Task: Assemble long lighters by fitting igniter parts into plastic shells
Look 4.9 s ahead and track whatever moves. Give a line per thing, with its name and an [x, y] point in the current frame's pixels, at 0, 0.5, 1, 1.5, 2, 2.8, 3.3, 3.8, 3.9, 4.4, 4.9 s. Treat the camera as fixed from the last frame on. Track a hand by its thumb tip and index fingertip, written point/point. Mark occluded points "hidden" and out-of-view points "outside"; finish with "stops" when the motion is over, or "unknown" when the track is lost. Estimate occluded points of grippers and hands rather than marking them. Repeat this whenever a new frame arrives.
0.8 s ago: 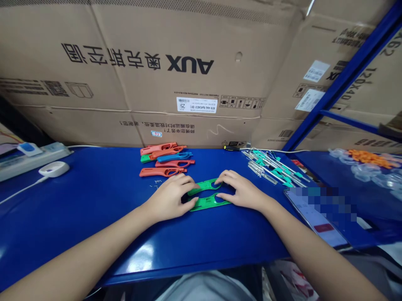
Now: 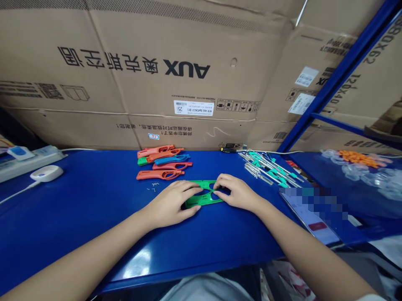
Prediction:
green plastic lighter shell half: [202, 200] [207, 198] [206, 197] [201, 193] [202, 193] [202, 193] [204, 193] [206, 193] [205, 193] stops
metal igniter tube with teal collar and wires: hidden hidden [277, 170] [266, 152] [227, 175] [230, 185] [232, 186] [235, 191] [235, 193] [232, 189] [232, 185]
left hand: [198, 208]/[207, 192] [197, 208]/[205, 197] [197, 204]/[201, 197] [191, 200]/[194, 196] [191, 186]/[192, 166] [194, 188]/[199, 186] [198, 195]/[202, 190] [201, 188]/[204, 188] [202, 186]/[204, 188] [199, 190]/[202, 191] [201, 187]/[202, 189]
right hand: [215, 192]/[214, 192] [261, 156]/[259, 158] [270, 169]/[271, 165] [267, 155]/[264, 153] [225, 176]/[223, 175] [225, 187]/[224, 190] [227, 186]/[225, 188] [230, 192]/[228, 196] [231, 197]/[229, 199] [227, 191]/[224, 192] [226, 187]/[228, 189]

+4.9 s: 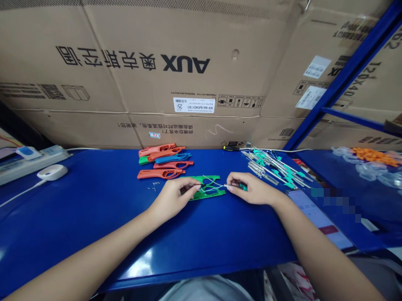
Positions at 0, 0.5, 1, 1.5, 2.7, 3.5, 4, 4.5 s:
left hand: [201, 187]/[202, 189] [204, 186]/[203, 190] [203, 188]/[204, 190] [200, 192]/[203, 189] [197, 199]/[203, 189] stops
right hand: [227, 187]/[230, 189] [220, 195]/[236, 196] [221, 193]/[237, 194] [220, 192]/[234, 193] [222, 193]/[235, 194] [227, 190]/[228, 193] stops

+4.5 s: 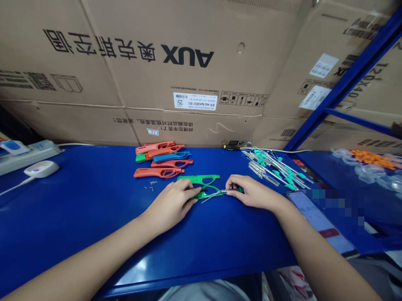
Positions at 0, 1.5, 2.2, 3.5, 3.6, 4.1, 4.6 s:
metal igniter tube with teal collar and wires: [232, 191] [229, 193] [228, 192] [225, 192] stops
left hand: [195, 199]/[204, 190] [202, 199]/[203, 198] [200, 197]/[200, 198] [205, 204]/[208, 202] [203, 199]/[206, 199] stops
right hand: [228, 192]/[229, 193] [225, 193]/[224, 195] [222, 192]/[222, 194] [212, 197]/[210, 194] [213, 196]/[212, 195] [213, 200]/[218, 200] [218, 196]/[213, 197]

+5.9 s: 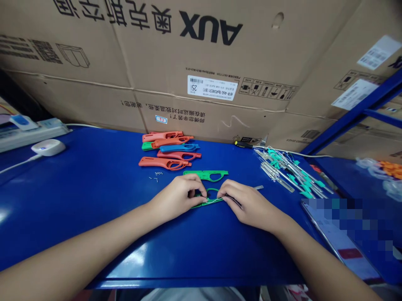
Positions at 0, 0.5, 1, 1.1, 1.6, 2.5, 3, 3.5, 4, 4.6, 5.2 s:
metal igniter tube with teal collar and wires: [232, 196] [232, 196] [231, 197] [230, 197] [229, 197] [231, 197] [232, 199] [234, 198] [238, 199] [250, 196] [250, 196]
right hand: [226, 198]/[219, 200] [223, 202]/[220, 202] [222, 202]/[219, 203] [222, 202]/[219, 204] [224, 202]/[221, 203] [225, 203]/[220, 205] [224, 204]/[219, 204] [224, 202]/[220, 204] [224, 202]/[221, 205] [253, 163]/[248, 160] [278, 165]/[276, 163]

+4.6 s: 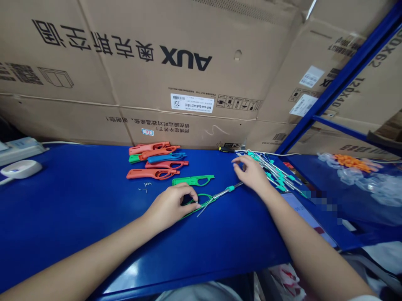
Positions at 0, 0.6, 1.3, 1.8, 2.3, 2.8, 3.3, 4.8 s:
teal plastic trigger: hidden hidden [246, 154] [200, 186] [199, 188] [202, 187] [196, 186] [198, 199]
left hand: [200, 205]/[197, 204] [191, 208]/[196, 198] [194, 205]/[199, 196] [197, 192]/[192, 200] [195, 195]/[191, 206] [197, 193]/[198, 195] [197, 192]/[198, 197] [191, 208]/[193, 198]
right hand: [234, 166]/[231, 164] [257, 166]/[256, 164] [249, 155]/[248, 157] [204, 183]/[207, 187] [200, 192]/[194, 181] [202, 190]/[199, 185] [197, 195]/[202, 192] [205, 200]/[203, 204]

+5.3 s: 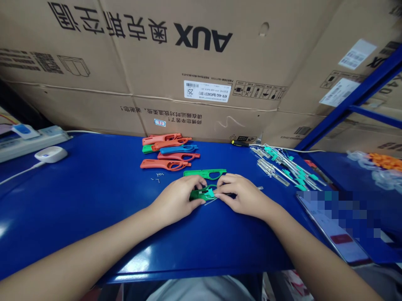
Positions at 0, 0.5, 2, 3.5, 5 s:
green plastic lighter shell half: [201, 196] [204, 196] [202, 193] [205, 193] [211, 195]
metal igniter tube with teal collar and wires: [235, 193] [235, 187] [234, 189] [250, 190] [250, 190]
left hand: [203, 201]/[207, 187] [210, 198]/[212, 195] [202, 197]/[205, 187] [210, 198]/[212, 175] [211, 198]/[209, 191]
right hand: [216, 196]/[214, 198] [214, 197]/[209, 181] [224, 190]/[220, 189] [214, 191]/[212, 188] [219, 192]/[217, 192]

